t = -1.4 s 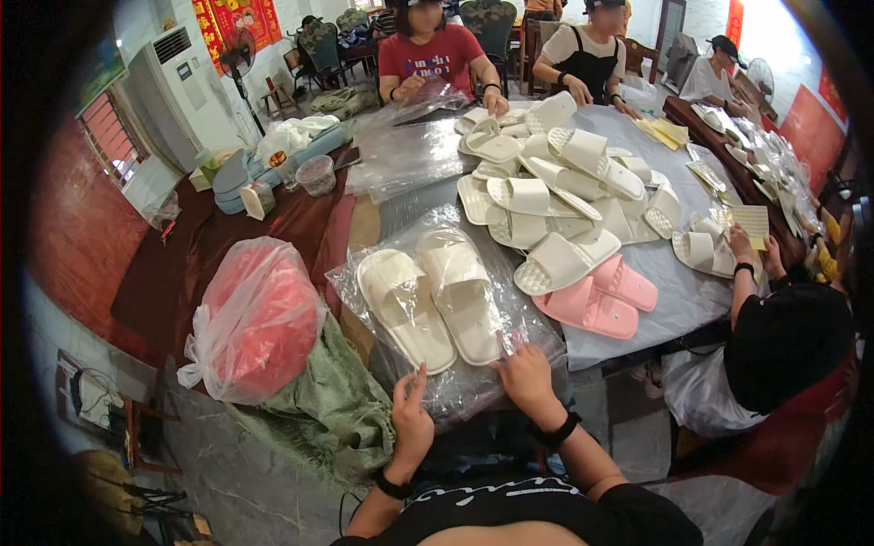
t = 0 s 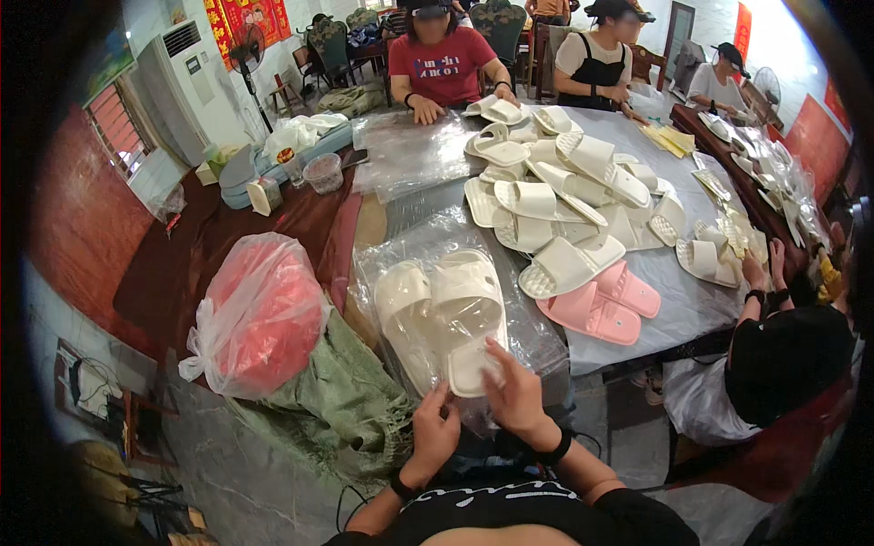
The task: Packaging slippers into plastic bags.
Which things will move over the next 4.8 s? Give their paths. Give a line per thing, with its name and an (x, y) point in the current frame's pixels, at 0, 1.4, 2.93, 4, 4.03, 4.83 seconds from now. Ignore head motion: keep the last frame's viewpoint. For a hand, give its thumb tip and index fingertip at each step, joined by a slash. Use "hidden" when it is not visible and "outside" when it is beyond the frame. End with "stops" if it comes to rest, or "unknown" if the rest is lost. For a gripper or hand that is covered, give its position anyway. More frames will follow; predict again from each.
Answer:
pair of white slippers in a clear plastic bag: (444, 322) (448, 321) (338, 450) hidden hidden hidden
pair of pink slippers: (605, 303) (605, 303) (605, 303) (605, 303) (605, 303) (677, 263)
left hand: (450, 402)/(447, 380) (358, 419)/(309, 390) (379, 492)/(342, 462) (466, 406)/(465, 375) (468, 401)/(467, 372) (466, 388)/(450, 362)
right hand: (489, 373)/(494, 341) (503, 365)/(499, 342) (378, 430)/(369, 420) (599, 297)/(621, 288) (595, 295)/(619, 285) (644, 268)/(650, 265)

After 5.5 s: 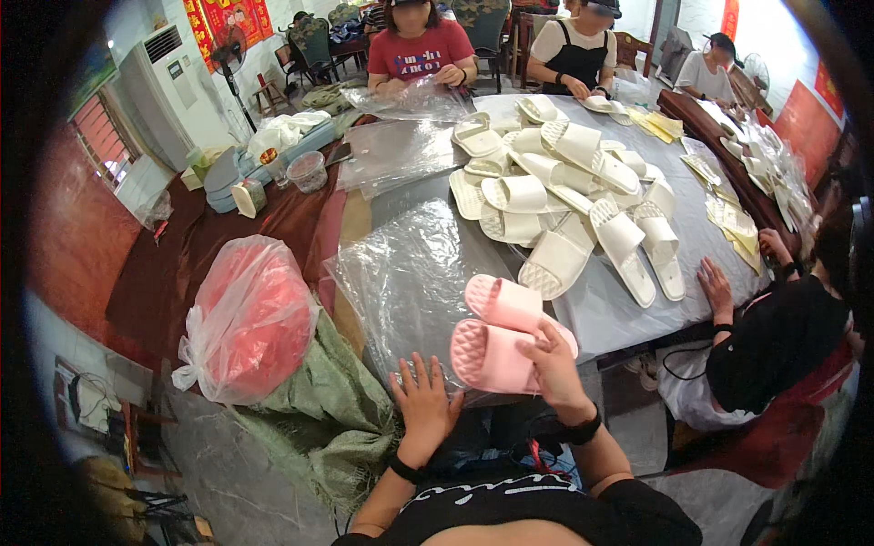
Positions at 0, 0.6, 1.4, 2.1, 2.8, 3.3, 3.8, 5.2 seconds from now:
pair of pink slippers: (511, 336) (515, 351) (512, 361) (484, 336) (466, 319) stops
clear plastic bag: (421, 293) (408, 296) (415, 296) (444, 316) (451, 324) stops
left hand: (459, 392)/(431, 360) (452, 385)/(442, 361) (455, 382)/(453, 350) (490, 421)/(505, 398) (481, 433)/(503, 419) (489, 434)/(507, 424) (466, 420)/(475, 410) (468, 394)/(462, 372)
right hand: (521, 342)/(523, 316) (548, 350)/(536, 341) (536, 371)/(523, 361) (504, 358)/(486, 333) (472, 378)/(459, 343) (466, 389)/(451, 360) (497, 415)/(485, 387) (473, 407)/(482, 348)

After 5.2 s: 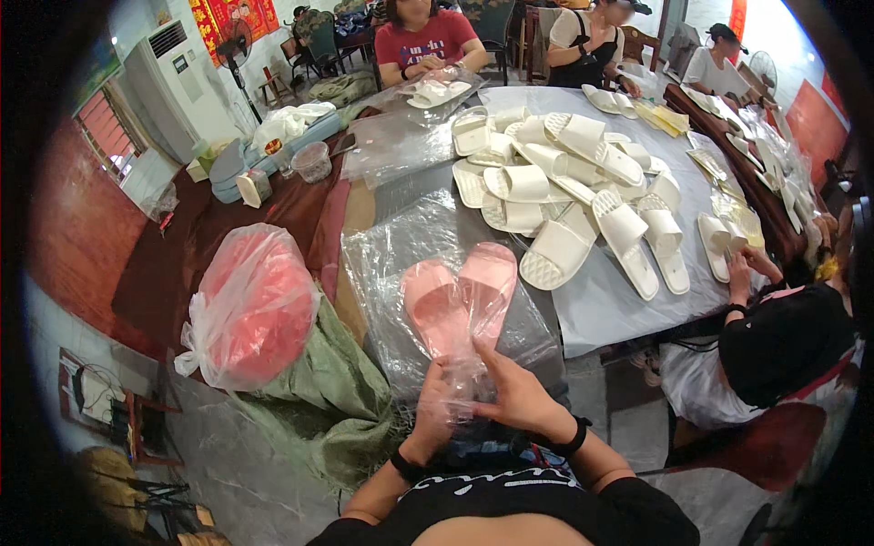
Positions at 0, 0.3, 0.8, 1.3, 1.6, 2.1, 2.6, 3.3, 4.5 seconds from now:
pair of pink slippers: (462, 303) (459, 314) (465, 293) (320, 411) (341, 431) hidden hidden hidden hidden
clear plastic bag: (453, 311) (451, 316) (467, 305) (333, 403) (344, 426) hidden hidden hidden hidden
pair of white slippers: (645, 243) (645, 243) (645, 243) (645, 243) (645, 243) (645, 243) (640, 236) (636, 267) (643, 272)
green woven sack: (322, 399) (322, 399) (322, 399) (338, 426) (312, 397) (324, 400) stops
left hand: (467, 381)/(462, 359) (465, 394)/(473, 383) (363, 438)/(329, 414) (425, 473)/(407, 452) (412, 471)/(390, 458) outside/(323, 507) unknown
right hand: (472, 394)/(482, 335) (478, 391)/(459, 348) (500, 344)/(504, 322) (386, 398)/(373, 375) (362, 439)/(346, 420) (562, 311)/(558, 296) (640, 237)/(647, 237) (640, 266)/(659, 253) (647, 281)/(659, 274)

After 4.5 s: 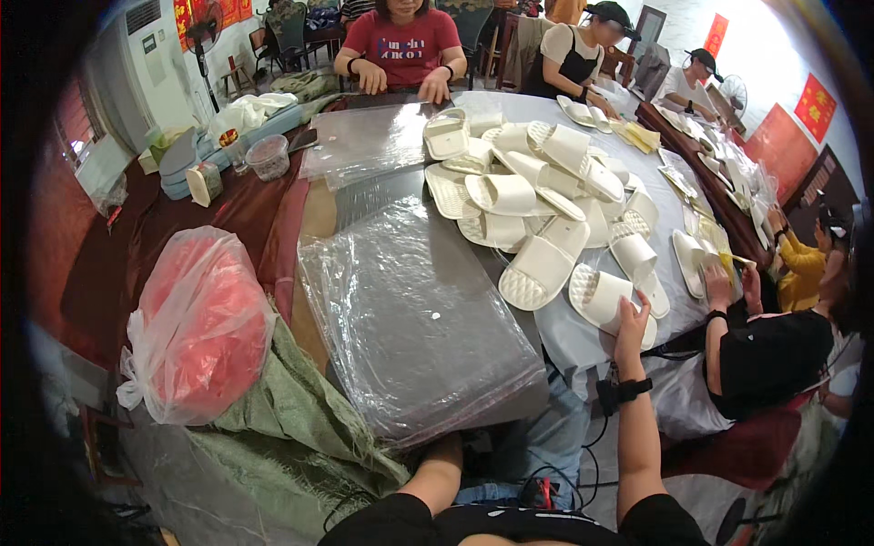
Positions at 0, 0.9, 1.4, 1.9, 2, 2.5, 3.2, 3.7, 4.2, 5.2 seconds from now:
pair of white slippers: (623, 289) (625, 297) (613, 288) (618, 272) (614, 279) (616, 337) (586, 337) (541, 422) (524, 442) (434, 325)
clear plastic bag: (417, 325) (417, 325) (417, 325) (417, 325) (417, 325) (417, 325) (417, 325) (417, 325) (402, 310) (426, 333)
left hand: (480, 426)/(478, 422) (476, 417)/(475, 413) outside unknown
right hand: (626, 298)/(636, 291) (618, 299)/(633, 290) (608, 264)/(625, 262) (625, 255)/(620, 254) (624, 260)/(620, 261) (643, 331)/(630, 323) (617, 323)/(602, 315) (572, 406)/(550, 408) (547, 423)/(527, 430) (448, 405)/(446, 355)

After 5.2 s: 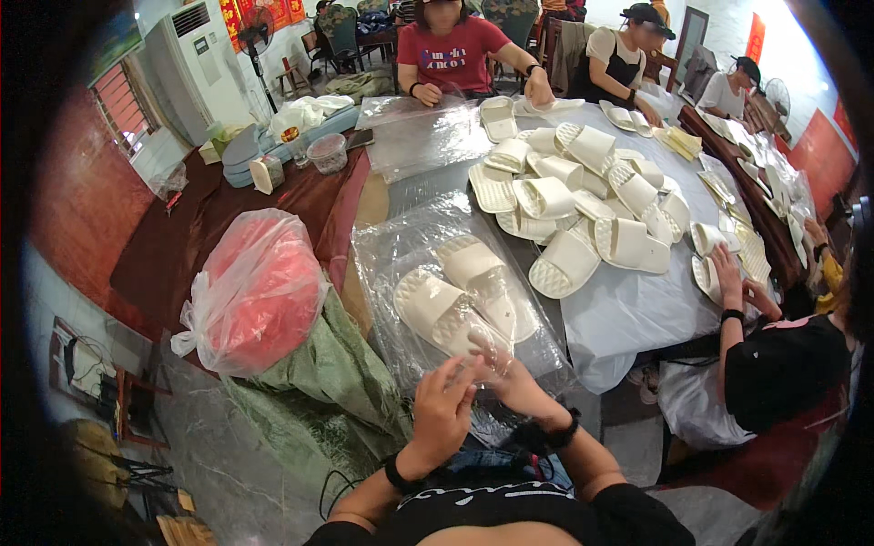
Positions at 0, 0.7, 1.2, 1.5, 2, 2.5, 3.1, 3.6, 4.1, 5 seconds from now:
pair of white slippers: (464, 300) (475, 329) (326, 430) (326, 444) hidden hidden hidden hidden hidden hidden
clear plastic bag: (457, 307) (463, 328) (344, 412) (334, 436) hidden hidden hidden hidden hidden hidden
pair of white slippers: (636, 239) (636, 239) (636, 239) (636, 239) (636, 239) (636, 239) (628, 242) (628, 255) (590, 329) (530, 369)
clear plastic bag: hidden hidden (453, 296) (453, 296) (453, 296) (453, 296) (453, 296) (453, 296) (443, 293) (433, 286)
green woven sack: (321, 393) (321, 393) (327, 348) (311, 388) (318, 392) (325, 386) stops
left hand: (473, 390)/(482, 363) (397, 403)/(381, 378) (390, 460)/(383, 442) (376, 473)/(368, 452) (375, 442)/(354, 452) (462, 395)/(455, 365) (469, 372)/(464, 343) (472, 372)/(466, 343) (471, 375)/(441, 335) (454, 364)/(442, 331)
right hand: (471, 376)/(476, 332) (529, 365)/(524, 348) (426, 382)/(408, 377) (359, 405)/(347, 415) (367, 399)/(351, 387) (535, 335)/(531, 313) (624, 233)/(638, 235) (621, 243)/(626, 235) (613, 354)/(602, 335) (536, 396)/(524, 377)

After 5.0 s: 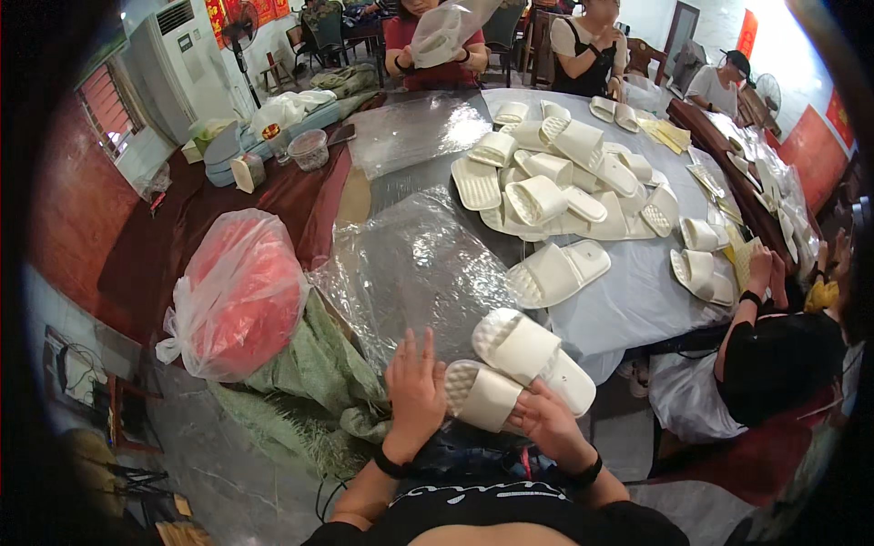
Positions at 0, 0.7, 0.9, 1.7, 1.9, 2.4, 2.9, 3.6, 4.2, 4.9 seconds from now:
pair of white slippers: (516, 371) (467, 310) (470, 321) (465, 310) (463, 312) (451, 293) (448, 281) (445, 309) (416, 327) hidden
clear plastic bag: (417, 284) (446, 310) (446, 316) (446, 317) (444, 317) (443, 318) (443, 308) (436, 313) (441, 334) hidden
left hand: (440, 365)/(427, 331) (472, 399)/(474, 365) (451, 403)/(457, 368) (442, 408)/(458, 373) (436, 411)/(457, 375) (433, 407)/(426, 373) (435, 407)/(430, 392) (425, 416)/(432, 417) (373, 432)/(327, 410) (372, 468)/(358, 451)
right hand: (524, 395)/(511, 376) (476, 331)/(471, 307) (469, 349)/(470, 313) (482, 387)/(470, 348) (501, 380)/(491, 349) (483, 356)/(489, 344) (454, 390)/(449, 366) (464, 393)/(459, 352) (522, 343)/(517, 333) (337, 440)/(321, 398)

